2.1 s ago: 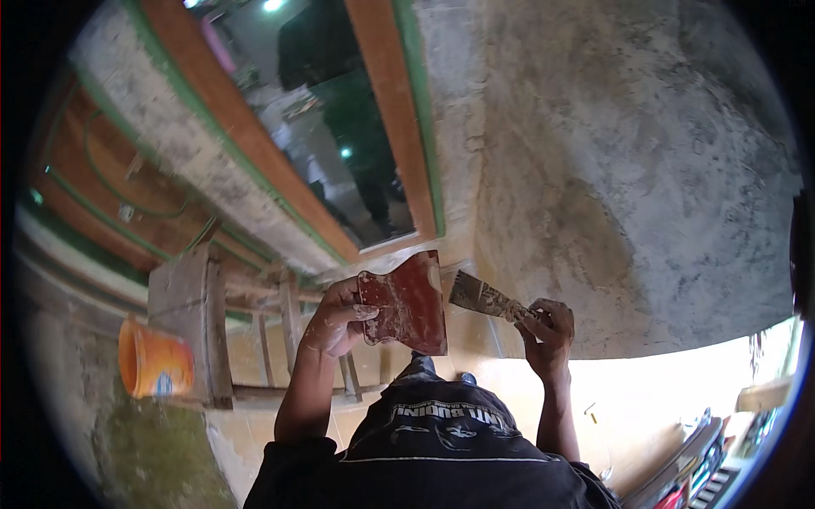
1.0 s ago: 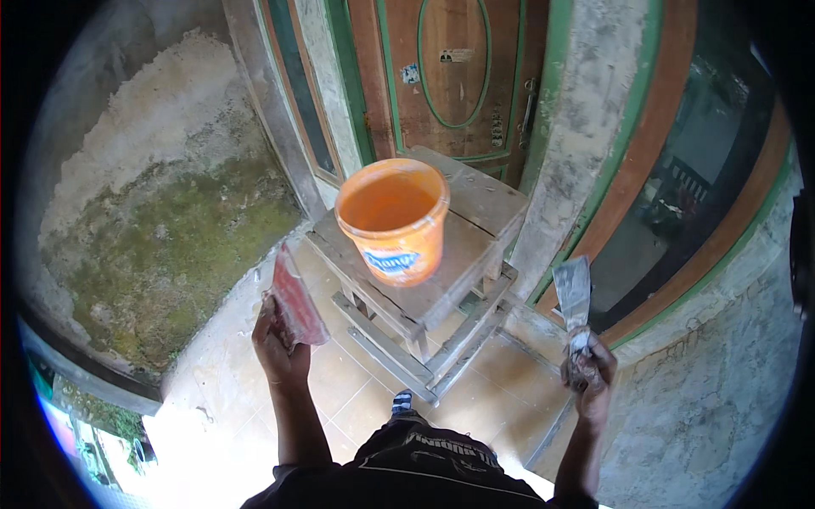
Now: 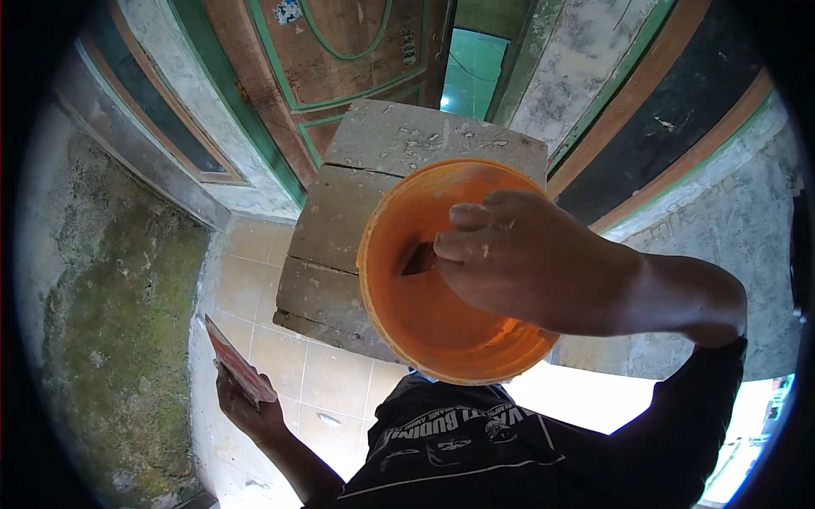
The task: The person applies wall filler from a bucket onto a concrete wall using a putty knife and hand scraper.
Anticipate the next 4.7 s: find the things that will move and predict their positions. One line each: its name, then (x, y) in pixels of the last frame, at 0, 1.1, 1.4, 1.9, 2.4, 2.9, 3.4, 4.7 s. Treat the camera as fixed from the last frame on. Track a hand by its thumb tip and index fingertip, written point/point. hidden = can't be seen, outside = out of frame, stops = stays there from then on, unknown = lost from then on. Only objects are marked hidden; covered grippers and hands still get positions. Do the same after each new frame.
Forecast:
red plastic hand scraper: (238, 364) (281, 360) (278, 376) (268, 379) (273, 392) (392, 422) (565, 440) (648, 428)
metal putty knife: (423, 258) (504, 286) (479, 273) (447, 258) (515, 223) (560, 267) (602, 375) (648, 439)
left hand: (230, 378)/(226, 364) (247, 359)/(254, 349) (250, 382)/(259, 369) (244, 384)/(251, 373) (247, 399)/(252, 388) (350, 434)/(363, 410) (548, 434)/(554, 421) (620, 443)/(645, 442)
right hand: (492, 283)/(490, 274) (587, 273)/(582, 255) (505, 282)/(514, 279) (506, 263)/(510, 258) (586, 223)/(571, 205) (594, 308)/(566, 294) (625, 370)/(630, 373) (653, 455)/(640, 456)

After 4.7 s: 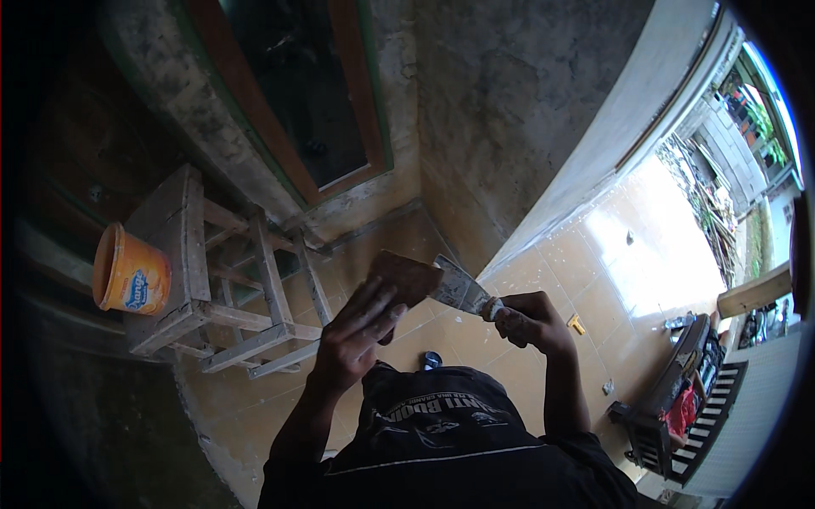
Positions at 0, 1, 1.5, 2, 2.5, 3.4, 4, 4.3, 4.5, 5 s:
red plastic hand scraper: (401, 282) (426, 329) (410, 297) (418, 317) (403, 335) (349, 256) (383, 179) (397, 169) (408, 154) (399, 108)
metal putty knife: (469, 294) (513, 324) (487, 324) (467, 337) (478, 319) (484, 274) (490, 190) (495, 183) (514, 179) (523, 177)
left hand: (369, 323)/(401, 303) (402, 310)/(414, 297) (380, 311)/(385, 300) (386, 353)/(412, 335) (377, 342)/(385, 327) (318, 262)/(321, 252) (360, 181)/(362, 180) (375, 168)/(383, 164) (384, 154)/(393, 150) (376, 112)/(383, 106)
right hand: (502, 308)/(493, 320) (544, 340)/(537, 329) (519, 355)/(503, 356) (495, 351)/(483, 362) (501, 348)/(493, 338) (497, 297)/(484, 295) (472, 213)/(473, 229) (469, 206)/(475, 223) (486, 202)/(492, 216) (509, 197)/(514, 212)

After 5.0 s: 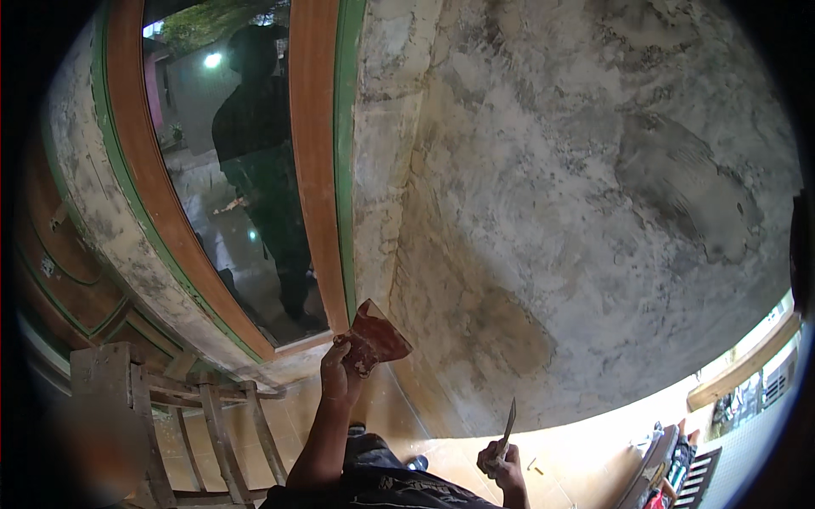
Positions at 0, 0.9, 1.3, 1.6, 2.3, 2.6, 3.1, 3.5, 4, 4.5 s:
red plastic hand scraper: (376, 337) (396, 198) (430, 96) (451, 90) (455, 128) (435, 90) (490, 153) (459, 90) (503, 176) (506, 137)
metal putty knife: (507, 430) (457, 368) (472, 377) (483, 386) (492, 389) (492, 391) (506, 394) (514, 400) (512, 397) (520, 403)
left hand: (347, 343)/(356, 327) (367, 201)/(379, 197) (429, 124)/(422, 99) (454, 113)/(447, 88) (454, 169)/(448, 134) (442, 110)/(434, 91) (488, 196)/(493, 148) (468, 114)/(462, 90) (493, 216)/(499, 174) (525, 182)/(535, 145)
right hand: (489, 459)/(491, 463) (435, 392)/(441, 400) (448, 402)/(453, 409) (455, 408)/(460, 419) (465, 412)/(468, 421) (466, 415)/(469, 423) (479, 416)/(481, 424) (485, 424)/(488, 432) (491, 424)/(493, 430) (494, 428)/(496, 435)

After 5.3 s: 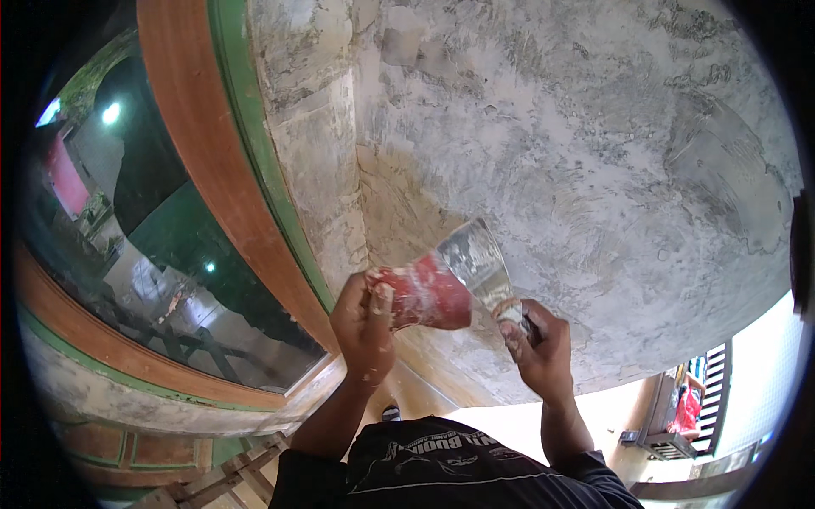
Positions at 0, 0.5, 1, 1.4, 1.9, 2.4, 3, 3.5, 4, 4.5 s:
red plastic hand scraper: (424, 294) (362, 285) (346, 270) (365, 325) (372, 331) (385, 337) (392, 338) (370, 342) (379, 377) (403, 363)
metal putty knife: (485, 275) (454, 306) (369, 342) (426, 298) (451, 353) (449, 367) (457, 342) (468, 354) (473, 387) (477, 375)
left hand: (376, 284)/(385, 274) (349, 263)/(365, 260) (347, 269)/(373, 267) (355, 293)/(367, 294) (338, 290)/(343, 292) (355, 305)/(359, 301) (356, 347)/(359, 330) (344, 340)/(348, 335) (358, 347)/(361, 344) (377, 336)/(382, 332)
right hand: (501, 327)/(504, 316) (500, 328)/(490, 318) (416, 383)/(412, 363) (462, 354)/(466, 329) (485, 361)/(471, 369) (484, 371)/(472, 378) (482, 385)/(489, 372) (494, 384)/(491, 372) (501, 389)/(486, 401) (504, 380)/(493, 390)

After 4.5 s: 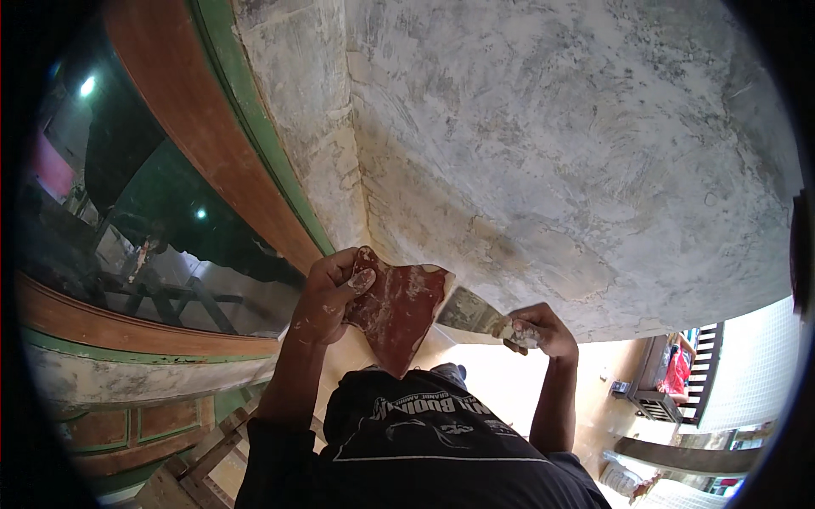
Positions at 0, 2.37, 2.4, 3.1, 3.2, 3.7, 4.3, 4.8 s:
red plastic hand scraper: (400, 307) (453, 302) (444, 314) (399, 459) (404, 489) outside outside hidden
metal putty knife: (483, 318) (532, 379) (524, 375) (438, 411) (425, 420) outside hidden hidden
left hand: (369, 275)/(374, 270) (444, 322)/(441, 307) (425, 330)/(425, 318) (375, 466)/(375, 463) (378, 497)/(378, 492) outside unknown
right hand: (513, 325)/(500, 335) (554, 386)/(541, 396) (547, 384)/(536, 393) (456, 417)/(455, 417) (444, 423)/(445, 425) outside unknown

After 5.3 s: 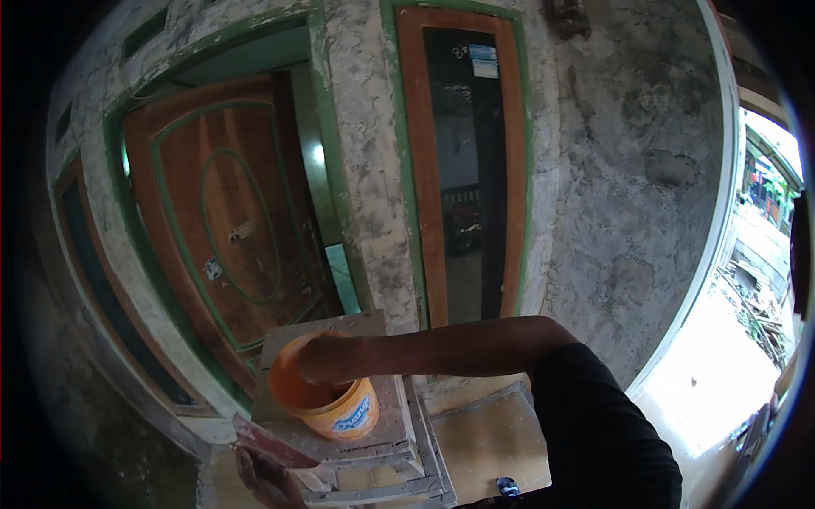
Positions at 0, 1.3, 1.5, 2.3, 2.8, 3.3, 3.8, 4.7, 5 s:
red plastic hand scraper: (271, 447) (267, 453) (280, 451) (398, 455) (518, 435) (619, 441) (628, 440) (599, 428) (615, 398)
metal putty knife: hidden (353, 343) (359, 341) (435, 411) (594, 402) (644, 448) (647, 456) (669, 476) (681, 468)
left hand: (232, 453)/(239, 441) (247, 469)/(242, 458) (266, 470)/(259, 456) (374, 457)/(367, 443) (497, 440)/(495, 429) (604, 433)/(608, 422) (618, 435)/(622, 427) (601, 436)/(598, 434) (624, 412)/(619, 404)
right hand: (325, 376)/(319, 376) (395, 337)/(385, 318) (405, 357)/(397, 333) (469, 408)/(463, 402) (615, 407)/(611, 397) (663, 436)/(659, 453) (665, 445)/(659, 462) (678, 471)/(675, 481) (689, 465)/(689, 472)

